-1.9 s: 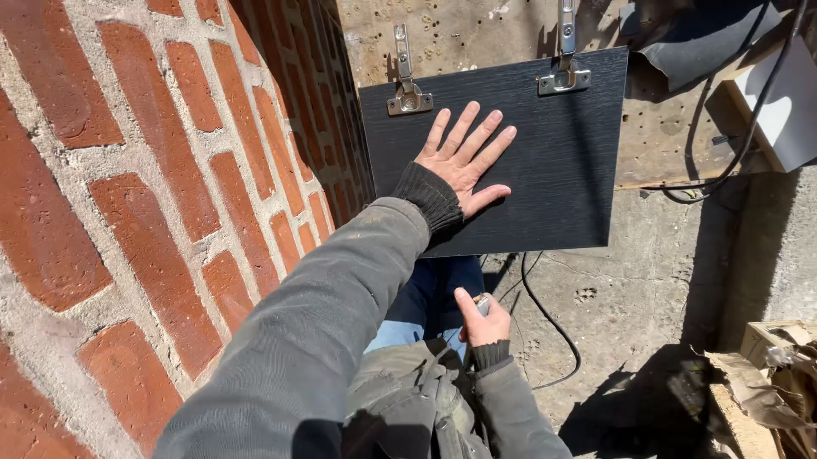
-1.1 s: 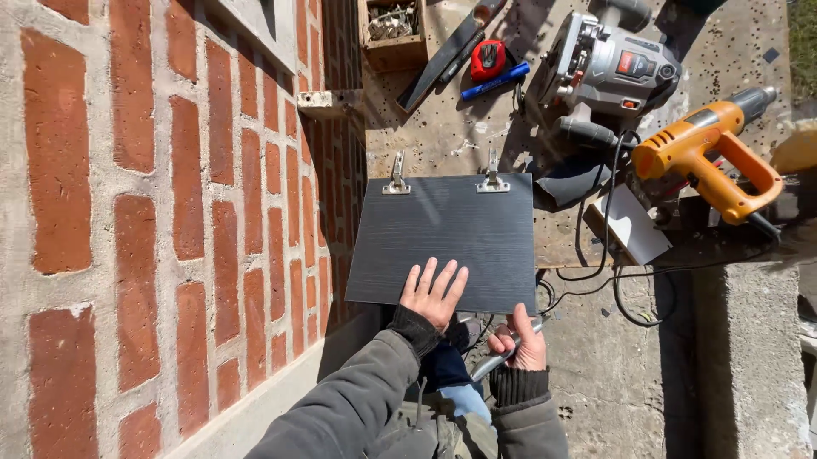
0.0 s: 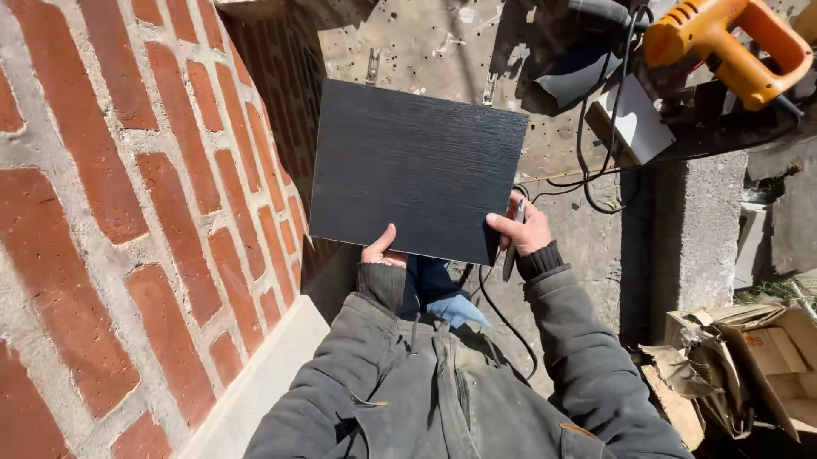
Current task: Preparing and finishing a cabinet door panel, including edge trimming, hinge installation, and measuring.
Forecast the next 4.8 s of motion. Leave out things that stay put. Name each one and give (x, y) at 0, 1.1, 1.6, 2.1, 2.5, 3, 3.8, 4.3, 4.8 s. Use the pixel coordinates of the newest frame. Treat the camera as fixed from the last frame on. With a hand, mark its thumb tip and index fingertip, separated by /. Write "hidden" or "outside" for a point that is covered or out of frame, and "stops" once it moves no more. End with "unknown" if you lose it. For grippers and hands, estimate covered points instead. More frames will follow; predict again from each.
black cabinet door panel with hinges: (415, 170) (421, 133) stops
gray utility knife: (514, 242) (531, 228) (525, 209) (530, 199) (520, 209) (517, 209) (502, 212) (489, 214) (470, 217)
left hand: (387, 224)/(397, 217) (486, 118)/(486, 104) (514, 205)/(538, 198) (507, 163)/(541, 146) (476, 169)/(488, 142) (476, 179)/(493, 146) stops
right hand: (489, 217)/(494, 195) (534, 224)/(530, 221) (521, 205)/(518, 199) (526, 193)/(523, 187) (518, 205)/(517, 201) (513, 205)/(511, 204) (501, 210)/(498, 208) (487, 210)/(484, 210) (470, 210)/(469, 210)

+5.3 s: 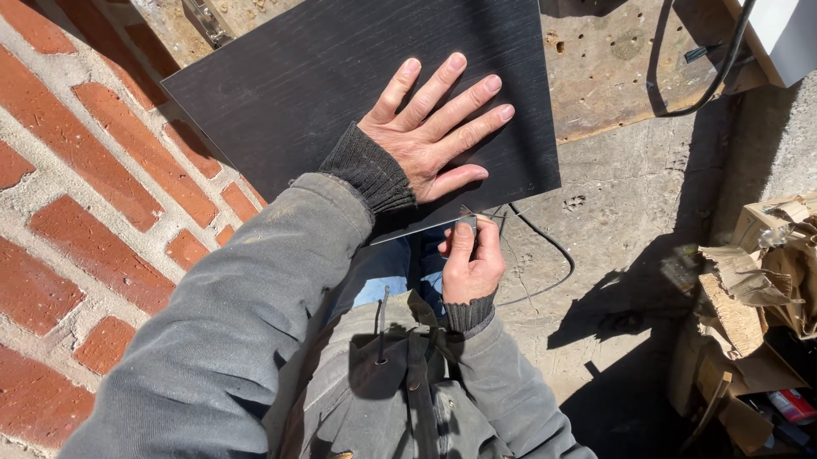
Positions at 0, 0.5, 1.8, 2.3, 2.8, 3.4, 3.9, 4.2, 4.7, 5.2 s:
gray utility knife: (467, 229) (439, 244) (368, 268) hidden hidden (377, 275) (376, 279) (375, 282) (373, 286) (553, 222)
left hand: (480, 174)/(502, 113) (473, 174)/(492, 113) (456, 182)/(478, 105) (458, 185)/(483, 107) (462, 186)/(488, 110) (461, 186)/(487, 108) (462, 191)/(485, 115) (463, 189)/(486, 112) (444, 182)/(462, 123) (478, 190)/(499, 128)
right hand: (463, 228)/(460, 224) (433, 236)/(432, 231) (358, 266)/(363, 256) (347, 278)/(345, 253) (337, 289)/(343, 271) (370, 271)/(372, 262) (347, 278)/(347, 257) (327, 292)/(333, 265) (364, 281)/(367, 271) (554, 215)/(550, 211)

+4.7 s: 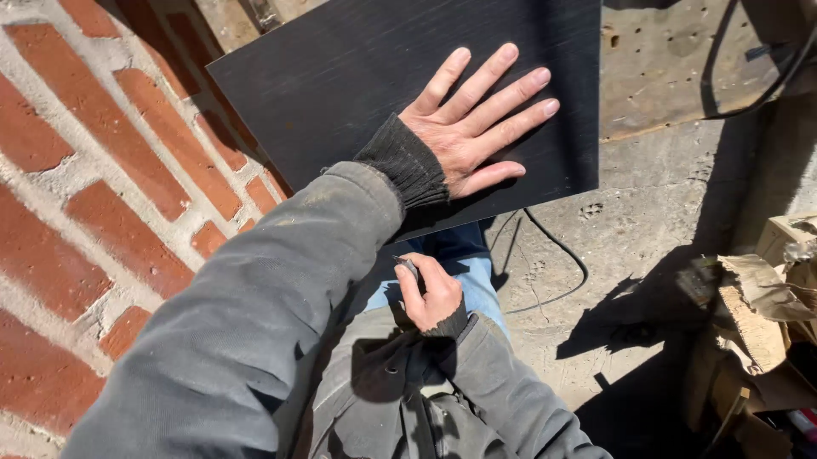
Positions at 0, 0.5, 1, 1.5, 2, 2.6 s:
gray utility knife: (411, 272) (602, 222) (600, 220) (575, 225) (520, 239) (431, 263)
left hand: (506, 169)/(539, 107) (538, 180)/(572, 116) (538, 181)/(573, 115) (535, 181)/(570, 115) (528, 181)/(553, 119) (508, 184)/(544, 125)
right hand: (402, 267)/(406, 257) (605, 214)/(599, 210) (600, 211)/(596, 206) (571, 217)/(571, 212) (517, 230)/(520, 223) (426, 258)/(430, 251)

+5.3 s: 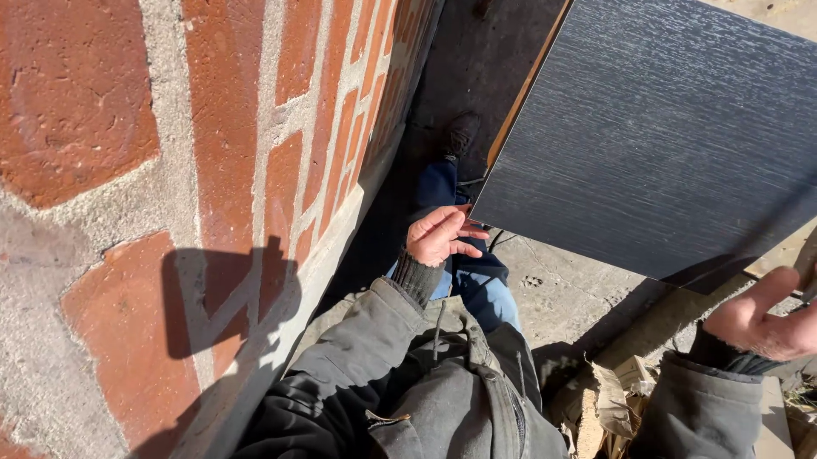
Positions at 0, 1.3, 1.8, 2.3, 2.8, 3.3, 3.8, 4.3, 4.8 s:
black cabinet door panel with hinges: (657, 138) outside (741, 208) outside outside outside outside outside outside
left hand: (462, 219)/(473, 210) outside outside outside (764, 424)/(808, 428) (736, 396)/(770, 398) (703, 374)/(726, 378) (689, 370)/(714, 373) (696, 375)/(721, 379)
right hand: (775, 309)/(795, 301) (699, 261)/(686, 256) (686, 239)/(674, 227) outside outside outside outside (711, 450)/outside (711, 454)/(727, 442)

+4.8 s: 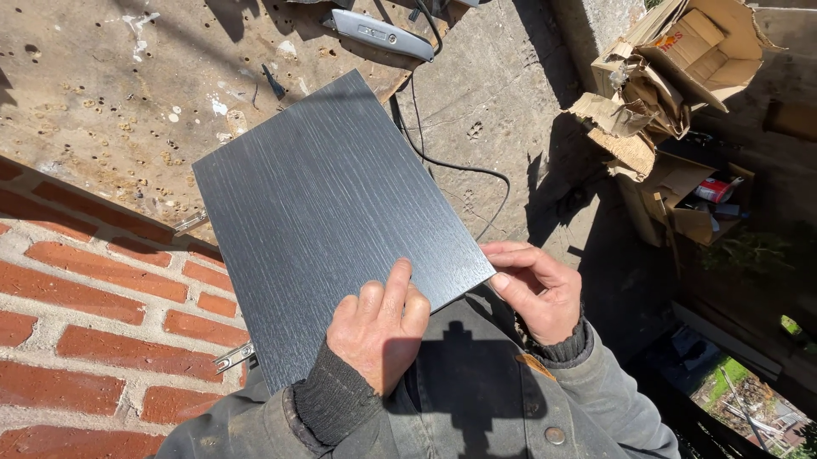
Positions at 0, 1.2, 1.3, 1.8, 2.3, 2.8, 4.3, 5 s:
black cabinet door panel with hinges: (332, 219) (283, 208) (267, 205) (256, 180) (220, 191) (248, 190) (212, 170) (236, 166)
orange heat gun: outside outside outside outside outside (712, 120) hidden hidden
left hand: (401, 303)/(402, 295) (350, 273)/(350, 217) (355, 237)/(346, 192) (364, 197)/(333, 137) (373, 220)/(309, 129) (287, 193)/(256, 131) (66, 118)/(48, 133) (524, 173)/(527, 162)
right hand: (495, 279)/(491, 262) outside outside outside unknown

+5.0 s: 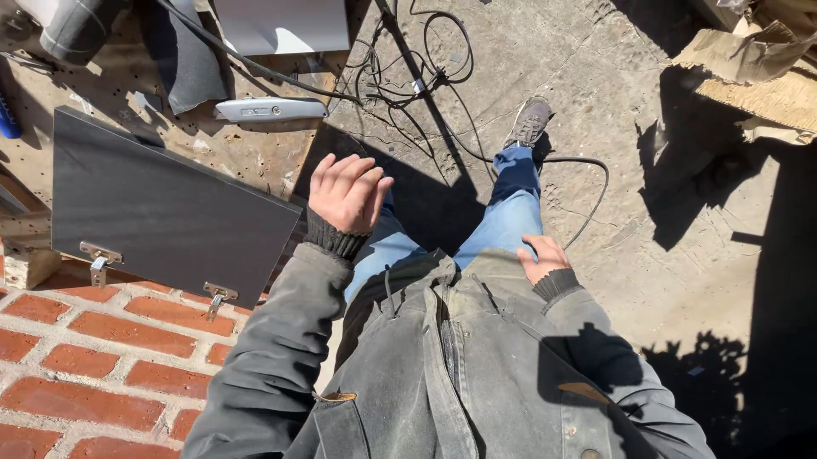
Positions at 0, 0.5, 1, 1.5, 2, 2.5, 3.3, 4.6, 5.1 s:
black power plug and cord with white tag: (428, 87) (428, 87) (428, 87) (432, 108) (429, 113) (385, 151) (430, 167) hidden hidden
extension cord socket with white adapter: hidden hidden hidden (476, 19) (443, 23) outside outside (462, 22) (481, 15)
left hand: (382, 178)/(373, 169) (481, 126)/(469, 128) (444, 137)/(438, 139) (447, 151)/(445, 148) (440, 145)/(436, 141) (380, 167)/(374, 165) (430, 215)/(413, 208) (426, 100)/(410, 88) (397, 107)/(391, 115)
right hand: (519, 251)/(523, 236) (548, 177)/(553, 141) (488, 88)/(494, 78) (471, 27)/(480, 14) (442, 20)/(446, 23) (477, 0)/outside (475, 4)/outside (467, 36)/(469, 27) (484, 32)/(487, 20)

